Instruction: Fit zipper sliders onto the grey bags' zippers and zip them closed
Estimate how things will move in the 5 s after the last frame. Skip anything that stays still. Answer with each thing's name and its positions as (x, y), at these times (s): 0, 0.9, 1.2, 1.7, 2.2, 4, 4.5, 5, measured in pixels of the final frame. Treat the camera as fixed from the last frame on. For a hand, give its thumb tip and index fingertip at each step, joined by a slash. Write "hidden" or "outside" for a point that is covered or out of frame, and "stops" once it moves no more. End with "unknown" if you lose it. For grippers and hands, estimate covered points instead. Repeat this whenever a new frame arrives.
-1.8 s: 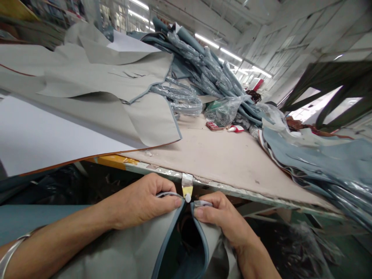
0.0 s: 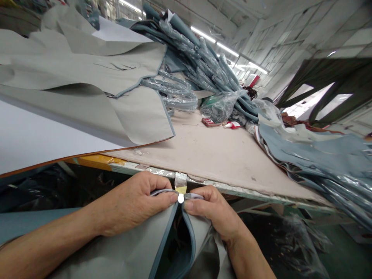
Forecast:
grey bag with blue zipper: (158, 248) (163, 243) (162, 239) (165, 236) outside outside (130, 269) (124, 260)
left hand: (180, 199)/(163, 209) (182, 191)/(163, 204) (181, 192)/(165, 204) (181, 196)/(173, 203) (191, 168)/(181, 170) unknown
right hand: (183, 206)/(201, 215) (183, 202)/(197, 212) (183, 201)/(196, 211) (186, 193)/(199, 211) (202, 171)/(204, 171) outside unknown

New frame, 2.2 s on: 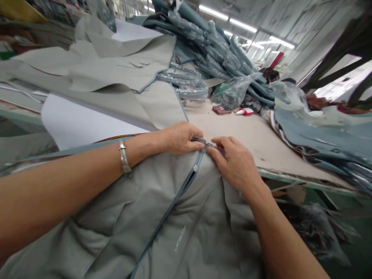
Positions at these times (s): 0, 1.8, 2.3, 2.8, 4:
grey bag with blue zipper: (163, 221) (166, 219) (160, 214) (156, 210) (180, 201)
left hand: (202, 146)/(194, 148) outside unknown
right hand: (211, 148)/(213, 149) outside unknown

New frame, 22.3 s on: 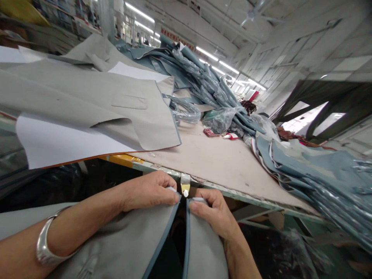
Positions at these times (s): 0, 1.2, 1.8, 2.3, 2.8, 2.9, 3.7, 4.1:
grey and blue bag panel with handle: (206, 250) (205, 246) (206, 244) (205, 243) (204, 240) stops
grey bag panel with zip pocket: (119, 244) (125, 243) (127, 241) (128, 241) (129, 238) stops
left hand: (179, 201)/(169, 202) (180, 199)/(174, 201) (183, 197)/(177, 199) stops
right hand: (189, 206)/(202, 213) (188, 201)/(193, 209) stops

